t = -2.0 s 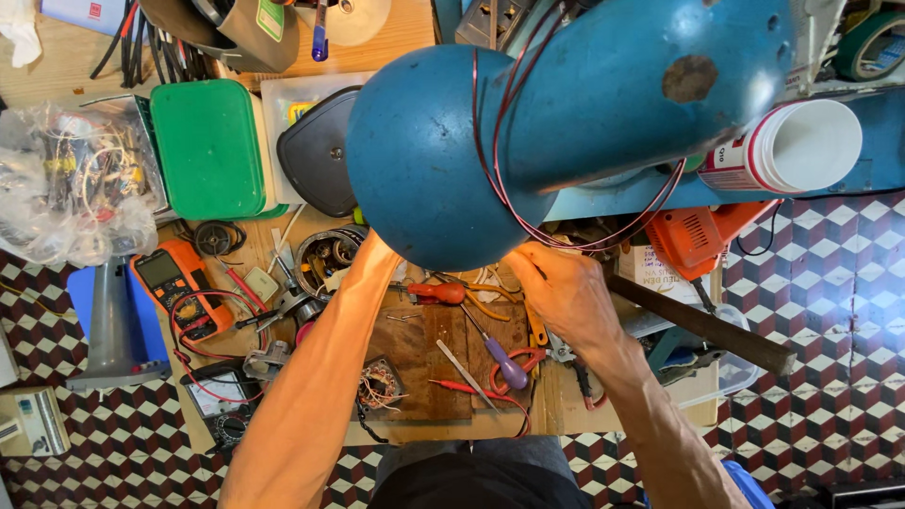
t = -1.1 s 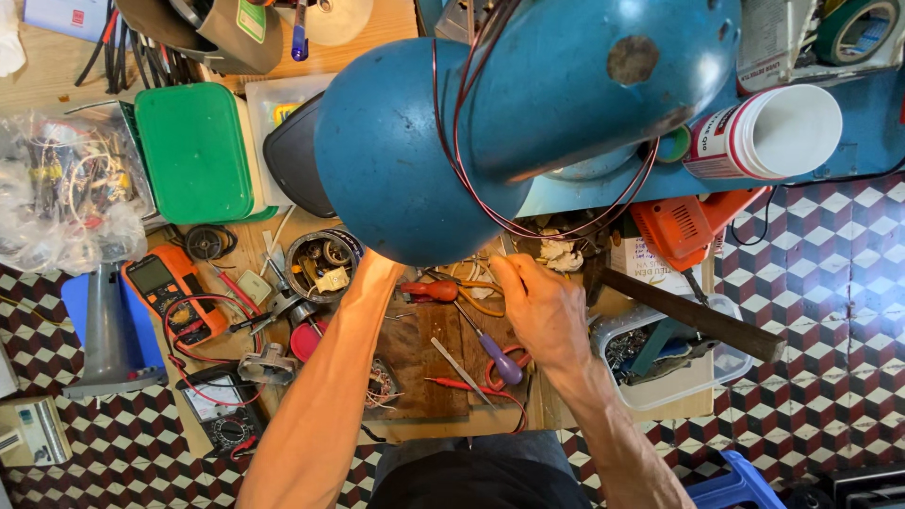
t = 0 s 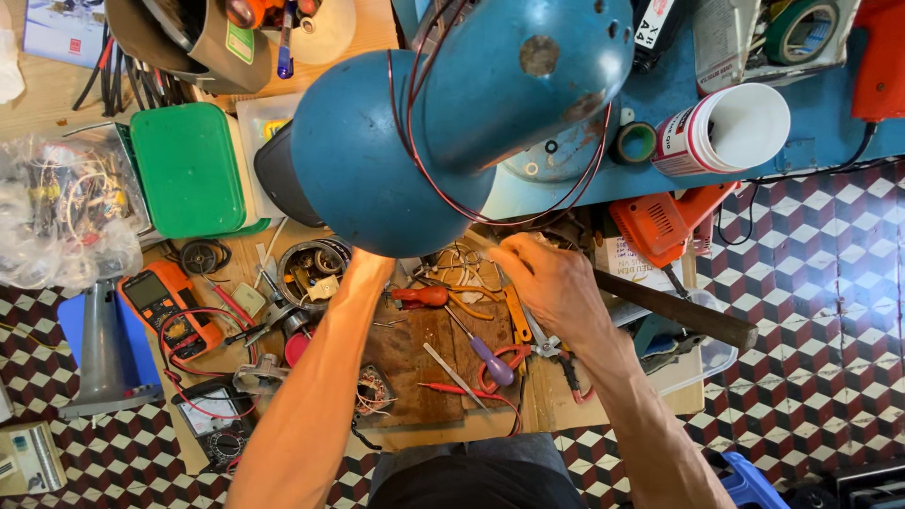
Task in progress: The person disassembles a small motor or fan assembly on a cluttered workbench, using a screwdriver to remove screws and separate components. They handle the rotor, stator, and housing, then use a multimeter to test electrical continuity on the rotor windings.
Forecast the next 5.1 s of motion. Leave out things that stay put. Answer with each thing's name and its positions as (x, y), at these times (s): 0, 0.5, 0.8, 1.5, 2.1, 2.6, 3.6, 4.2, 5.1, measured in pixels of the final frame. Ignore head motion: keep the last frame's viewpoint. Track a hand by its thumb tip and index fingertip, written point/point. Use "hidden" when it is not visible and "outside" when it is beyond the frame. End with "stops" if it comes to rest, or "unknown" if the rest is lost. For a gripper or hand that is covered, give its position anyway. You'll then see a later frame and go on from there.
silver motor end cover: hidden (433, 242) (442, 254) (466, 262) (469, 266) (481, 261) stops
thin metal file: (482, 242) (471, 248) (493, 229) (495, 227) (493, 226) (480, 252) (475, 255) (485, 257) (487, 257)
left hand: (407, 164)/(416, 156) (393, 208)/(403, 204) (408, 235)/(418, 227) (448, 239)/(448, 229) (455, 230)/(466, 230) (457, 239)/(467, 230) (453, 239)/(459, 229) (456, 238)/(461, 226) (459, 232)/(464, 224)
right hand: (498, 261)/(491, 248) (455, 262)/(454, 258) (485, 243)/(475, 246) (495, 257)/(502, 240) (499, 250)/(505, 236) (485, 289)/(491, 254) (480, 297)/(485, 258) (496, 300)/(499, 261) (499, 298)/(497, 261)

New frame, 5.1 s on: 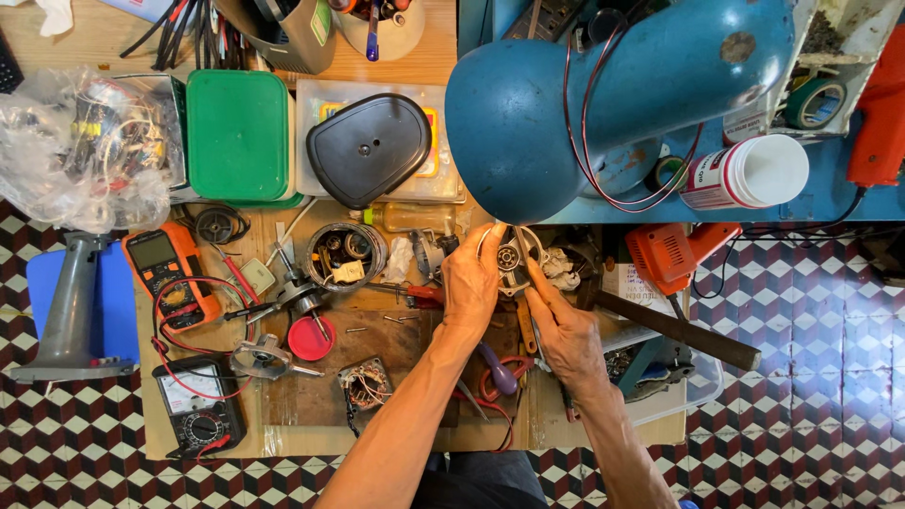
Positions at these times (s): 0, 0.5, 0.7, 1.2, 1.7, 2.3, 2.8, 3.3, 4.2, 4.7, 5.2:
silver motor end cover: (511, 257) (502, 259) (501, 259) (502, 262) (515, 254) (452, 282) (450, 376) (401, 363) (352, 459) (336, 470) outside
thin metal file: (522, 249) (522, 239) (524, 237) (526, 247) (515, 233) (531, 330) (451, 331) (448, 346) (444, 370) stops
left hand: (497, 224)/(497, 221) (495, 229)/(495, 225) (497, 229)/(495, 226) (499, 226)/(497, 221) (499, 227)/(495, 221) (439, 256)/(440, 260) (439, 367)/(463, 380) (340, 459)/(349, 438) (349, 467)/(349, 425) (317, 495)/(324, 453) outside
right hand: (528, 288)/(532, 253) (536, 285)/(537, 251) (535, 283)/(535, 251) (529, 286)/(531, 253) (513, 288)/(524, 254) (530, 367)/(543, 332) (432, 418)/(457, 352) (403, 378)/(390, 339) (335, 490)/(346, 446) (375, 508)/(385, 459) outside/(384, 482)

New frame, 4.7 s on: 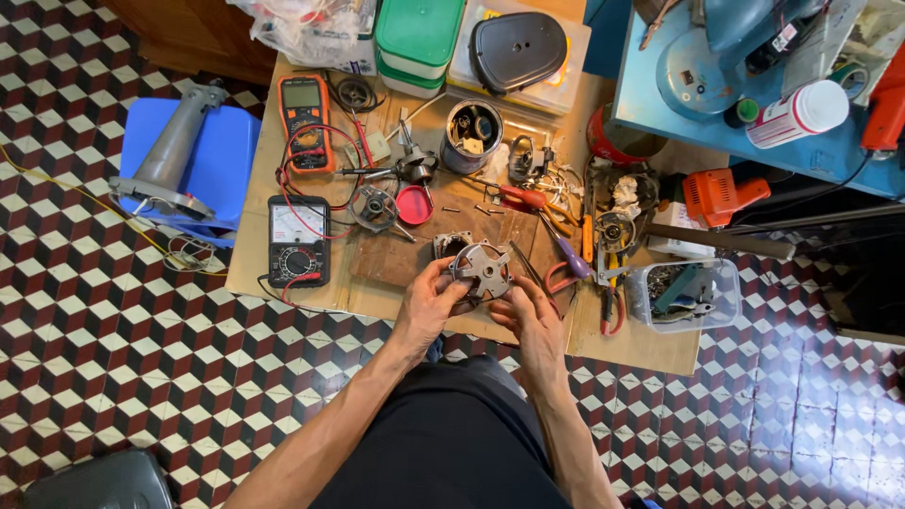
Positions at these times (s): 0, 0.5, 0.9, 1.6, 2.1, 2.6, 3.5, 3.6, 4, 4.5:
silver motor end cover: (481, 270) (482, 305) (483, 314) (524, 370) (531, 357) (591, 424) (527, 407) (570, 394) (585, 326) (567, 330)
motor stator with cable: (451, 249) (451, 249) (451, 249) (467, 255) (467, 240) (469, 249) (470, 246) (466, 242) (477, 255) (486, 250)
left hand: (465, 283)/(465, 263) (462, 326)/(469, 299) (461, 330)/(465, 307) (462, 339)/(456, 328) (463, 351)/(463, 346) (466, 350)/(472, 345) (573, 303)/(578, 308) (565, 303)/(569, 306) (551, 338)/(567, 325) (542, 333)/(557, 321)
right hand: (521, 291)/(515, 277) (513, 312)/(517, 289) (505, 325)/(513, 295) (529, 374)/(533, 362) (547, 357)/(532, 352) (621, 445)/(599, 407) (543, 448)/(553, 358) (603, 430)/(581, 359) (632, 330)/(580, 311) (605, 320)/(571, 310)

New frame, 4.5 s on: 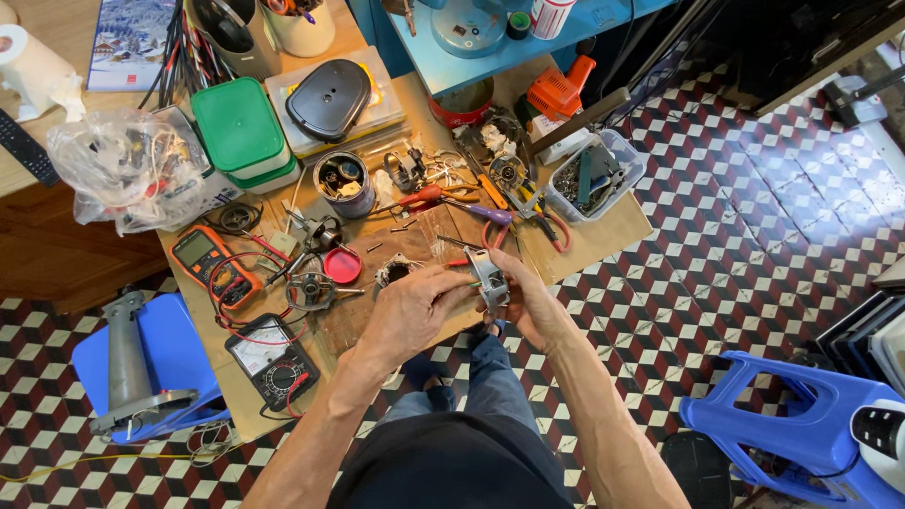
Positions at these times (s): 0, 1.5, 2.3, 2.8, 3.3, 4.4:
silver motor end cover: (488, 281) (456, 278) (456, 368) (419, 325) (397, 302) (401, 288)
motor stator with cable: (394, 274) (382, 275) (378, 317) (385, 303) (388, 292) (398, 284)
left hand: (463, 295)/(469, 279) (453, 297)/(439, 260) (376, 422)/(361, 417) outside (385, 460)/(344, 472) (421, 295)/(372, 279)
right hand: (502, 253)/(482, 267) (472, 263)/(472, 251) (469, 378)/(454, 338) (433, 331)/(426, 309) (406, 298)/(405, 282) (412, 266)/(416, 267)

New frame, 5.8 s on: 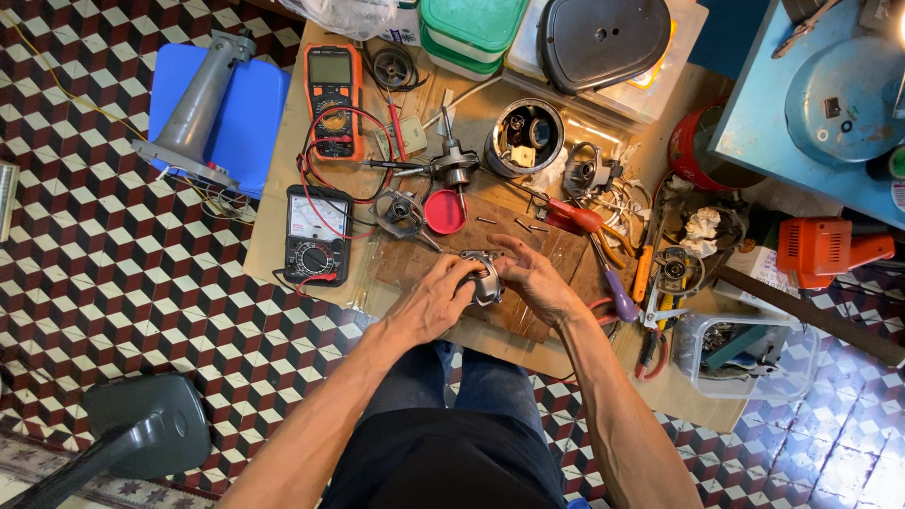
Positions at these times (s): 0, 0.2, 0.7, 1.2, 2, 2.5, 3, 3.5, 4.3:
silver motor end cover: (482, 279) (484, 280) (481, 285) (477, 274) (475, 274) (473, 273) (518, 303) (601, 409) (612, 344)
motor stator with cable: (477, 277) (480, 277) (479, 290) (474, 280) (473, 278) (472, 277) (530, 310) (613, 422) (605, 337)
left hand: (475, 293)/(480, 267) (474, 276)/(481, 260) (489, 267)/(486, 257) (438, 273)/(445, 264) (449, 271)/(458, 265) (445, 261)/(457, 264) (482, 263)/(507, 263) (567, 380)/(622, 356) (437, 287)/(430, 276)
right hand: (498, 271)/(491, 242) (502, 264)/(496, 239) (452, 305)/(506, 273) (450, 288)/(508, 267) (450, 286)/(507, 260) (449, 282)/(507, 259) (501, 321)/(527, 289) (598, 466)/(636, 366) (622, 339)/(602, 323)

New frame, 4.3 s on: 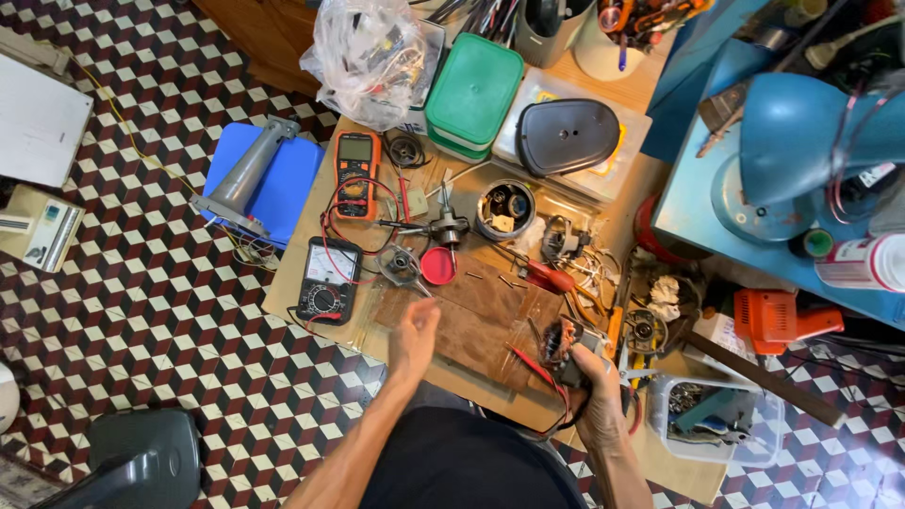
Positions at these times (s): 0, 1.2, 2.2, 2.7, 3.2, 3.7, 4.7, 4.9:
silver motor end cover: (577, 356) (491, 315) (493, 303) stops
motor stator with cable: (570, 349) (494, 315) (492, 307) stops
rotor with shaft and end housing: (447, 228) (450, 242) (457, 234) (492, 256) (505, 259) (513, 260) (503, 262) (503, 264)
left hand: (436, 308)/(431, 300) (452, 204)/(444, 211) (445, 193)/(458, 210) (478, 221)/(487, 242) (495, 231)/(492, 250) (509, 223)/(491, 242) (488, 225)/(495, 252) (493, 223)/(493, 248)
right hand: (583, 351)/(569, 339) (475, 321)/(518, 294) (510, 302)/(538, 283) (505, 267)/(521, 252) (518, 277)/(538, 250) (542, 263)/(539, 261) (533, 284)/(545, 265) (531, 286)/(538, 269)

